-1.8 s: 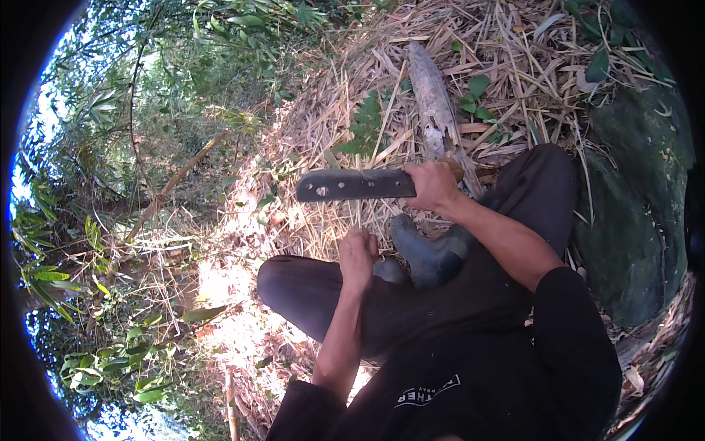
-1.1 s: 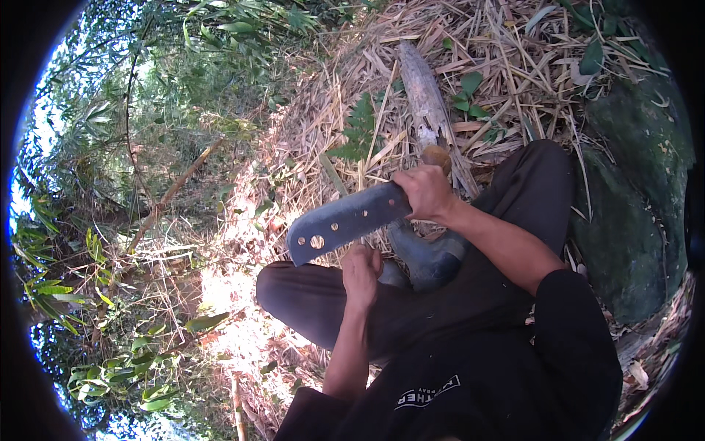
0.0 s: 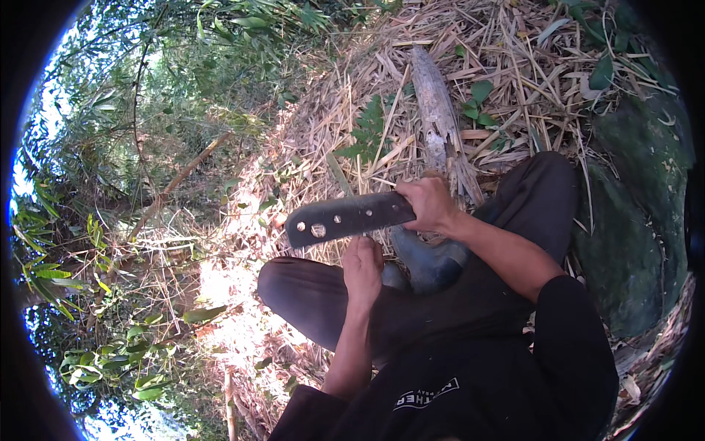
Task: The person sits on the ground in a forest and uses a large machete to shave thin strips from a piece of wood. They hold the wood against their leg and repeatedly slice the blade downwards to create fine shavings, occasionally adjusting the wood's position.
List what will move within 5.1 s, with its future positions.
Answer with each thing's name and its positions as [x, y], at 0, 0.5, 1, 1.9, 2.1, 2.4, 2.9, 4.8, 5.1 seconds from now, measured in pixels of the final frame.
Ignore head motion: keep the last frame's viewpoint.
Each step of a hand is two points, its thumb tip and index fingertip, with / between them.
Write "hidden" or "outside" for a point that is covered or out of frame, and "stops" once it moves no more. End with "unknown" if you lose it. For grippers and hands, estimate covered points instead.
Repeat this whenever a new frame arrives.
machete with perforated blade: [371, 212] [388, 167] [428, 137] [448, 117] [450, 117] [451, 117] [454, 121] [638, 124] [690, 217]
thin bamboo stick: [360, 192] [358, 205] [318, 152] [273, 149] [281, 157] hidden hidden hidden hidden
flat green-backed bamboo strip: [340, 178] [340, 178] [340, 178] [340, 178] [340, 178] [340, 178] [318, 185] hidden hidden
left hand: [364, 234]/[372, 251] [360, 236]/[367, 255] [313, 176]/[317, 180] [282, 170]/[300, 168] [289, 175]/[301, 171] [386, 214]/[397, 221] [360, 191]/[353, 202] [424, 187]/[430, 187] [515, 206]/[517, 197]
right hand: [402, 208]/[408, 193] [409, 185]/[417, 177] [429, 155]/[434, 165] [453, 144]/[455, 152] [453, 144]/[455, 153] [455, 143]/[456, 151] [460, 146]/[460, 153] [604, 138]/[587, 133] [668, 212]/[662, 213]

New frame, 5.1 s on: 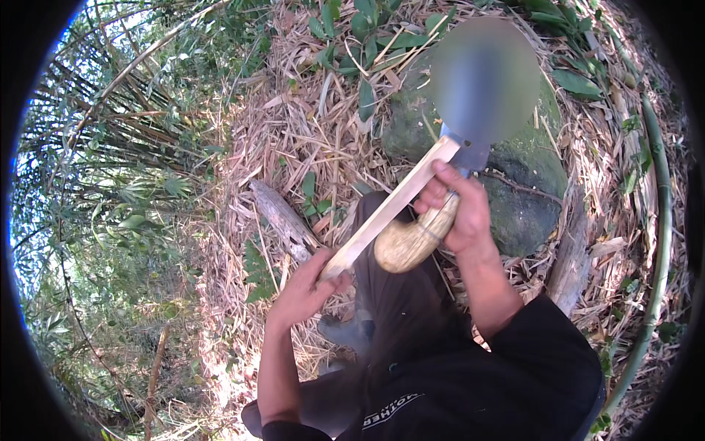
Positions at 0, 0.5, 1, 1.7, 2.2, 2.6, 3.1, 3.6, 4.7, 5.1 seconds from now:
machete with perforated blade: [468, 132] [511, 108] [523, 126] [522, 89] [516, 83] [576, 73] [517, 83] hidden [513, 114] [498, 105]
flat green-backed bamboo strip: [388, 212] [404, 162] [419, 144] [418, 151] [420, 152] [424, 156] [455, 141] [450, 143] [417, 157] [426, 154]
left hand: [336, 276]/[337, 267] [396, 203]/[394, 213] [429, 154]/[408, 156] [433, 153]/[416, 157] [433, 151]/[416, 154] [440, 154]/[423, 157] [455, 161]/[455, 158] [462, 147]/[456, 141] [437, 156]/[424, 171] [445, 153]/[433, 167]
right hand: [438, 162]/[435, 169] [498, 131]/[488, 146] [538, 170]/[542, 165] [530, 143]/[545, 134] [537, 130]/[553, 127] [553, 125]/[561, 124] [537, 148]/[552, 143] [525, 114]/[538, 108] [532, 162]/[540, 162] [525, 151]/[535, 150]

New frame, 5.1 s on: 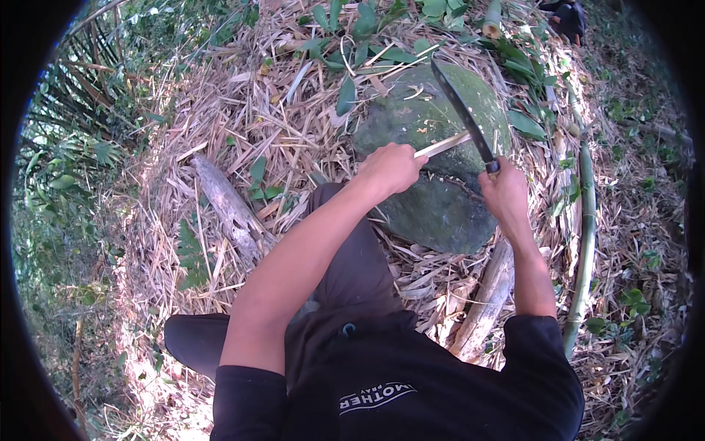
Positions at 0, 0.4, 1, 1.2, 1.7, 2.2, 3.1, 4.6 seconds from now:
machete with perforated blade: [474, 130] [523, 97] [478, 139] [485, 149] [491, 138] [483, 133] [470, 131] [497, 137]
left hand: [423, 158]/[406, 168] [424, 163]/[407, 172] [419, 171]/[404, 167] [422, 177]/[403, 164] [420, 169]/[405, 168] [424, 161]/[412, 154] [425, 163]/[412, 155] [416, 159]/[403, 150]
right hand: [488, 169]/[495, 170] [496, 149]/[501, 145] [479, 179]/[482, 177] [481, 185]/[482, 188] [488, 181]/[490, 184] [490, 175]/[496, 176] [476, 174]/[487, 170] [487, 178]/[484, 175]

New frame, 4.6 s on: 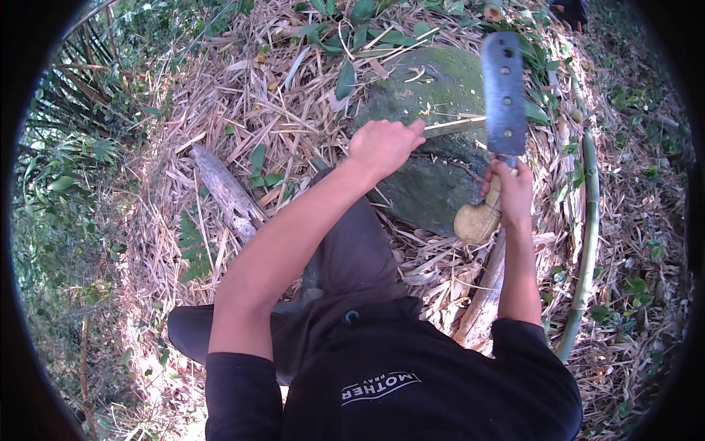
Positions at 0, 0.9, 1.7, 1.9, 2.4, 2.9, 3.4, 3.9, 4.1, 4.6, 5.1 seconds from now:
machete with perforated blade: [506, 121] [496, 130] [474, 118] [492, 121] [516, 90] [493, 113] [468, 111] [545, 81] [468, 112] [484, 105] [470, 115]
right hand: [495, 163]/[492, 160] [490, 165]/[489, 164] [483, 160]/[493, 150] [491, 157]/[490, 156] [500, 146]/[507, 139] [494, 153]/[496, 150] [475, 154]/[483, 147] [504, 136]/[509, 132] [474, 160]/[480, 154] [491, 153]/[495, 150] [474, 162]/[483, 157]

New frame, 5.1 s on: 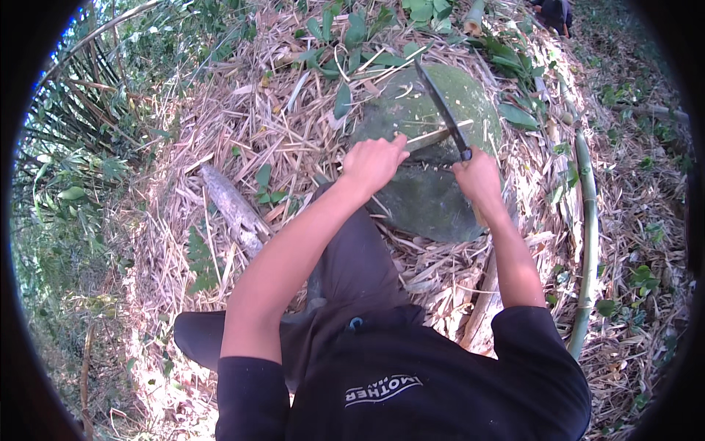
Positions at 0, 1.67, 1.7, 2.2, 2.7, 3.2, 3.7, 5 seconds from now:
machete with perforated blade: [452, 123] [484, 101] [466, 117] [527, 73] [475, 117] [467, 120] [460, 123] [458, 126]
left hand: [404, 157]/[392, 146] [421, 156]/[404, 155] [423, 157]/[406, 156] [418, 157]/[403, 155] [421, 158]/[405, 156] stops
right hand: [459, 166]/[467, 161] [480, 147]/[490, 140] [476, 156]/[487, 149] [497, 127]/[501, 123] [479, 158]/[481, 159] [474, 158]/[478, 157] [469, 164]/[476, 160] [473, 167]/[479, 161]

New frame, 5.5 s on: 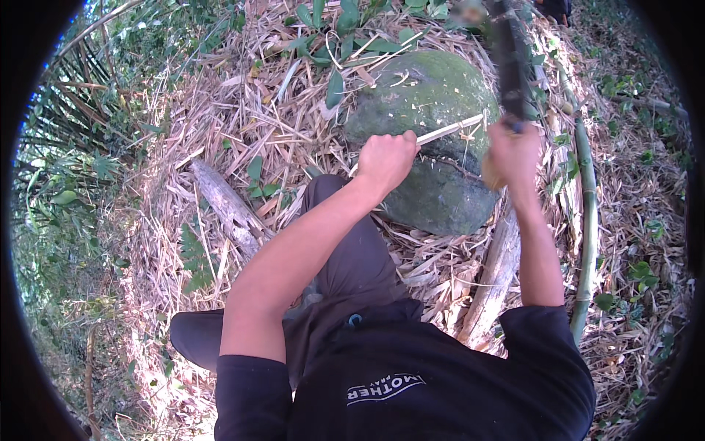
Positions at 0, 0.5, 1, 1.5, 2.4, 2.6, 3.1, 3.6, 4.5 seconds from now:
machete with perforated blade: [511, 77] [528, 83] [514, 79] [490, 86] [448, 109] [461, 96] [474, 87] [465, 102] [477, 105]
flat green-backed bamboo strip: [421, 140] [412, 142] [406, 141] [409, 139] [406, 135] [399, 136] [402, 137] [403, 137] [422, 133]
left hand: [420, 149]/[403, 146] [415, 148]/[397, 146] [413, 148]/[395, 145] [415, 146]/[397, 144] [408, 146]/[389, 141] [404, 144]/[386, 140] [405, 145]/[386, 141] [405, 145]/[386, 142] [410, 144]/[410, 136]
right hand: [491, 133]/[496, 132] [500, 135]/[501, 133] [490, 132]/[494, 131] [477, 143]/[484, 140] [466, 149]/[472, 148] [470, 146]/[474, 144] [470, 143]/[475, 142] [465, 152]/[472, 148] [485, 152]/[492, 151]

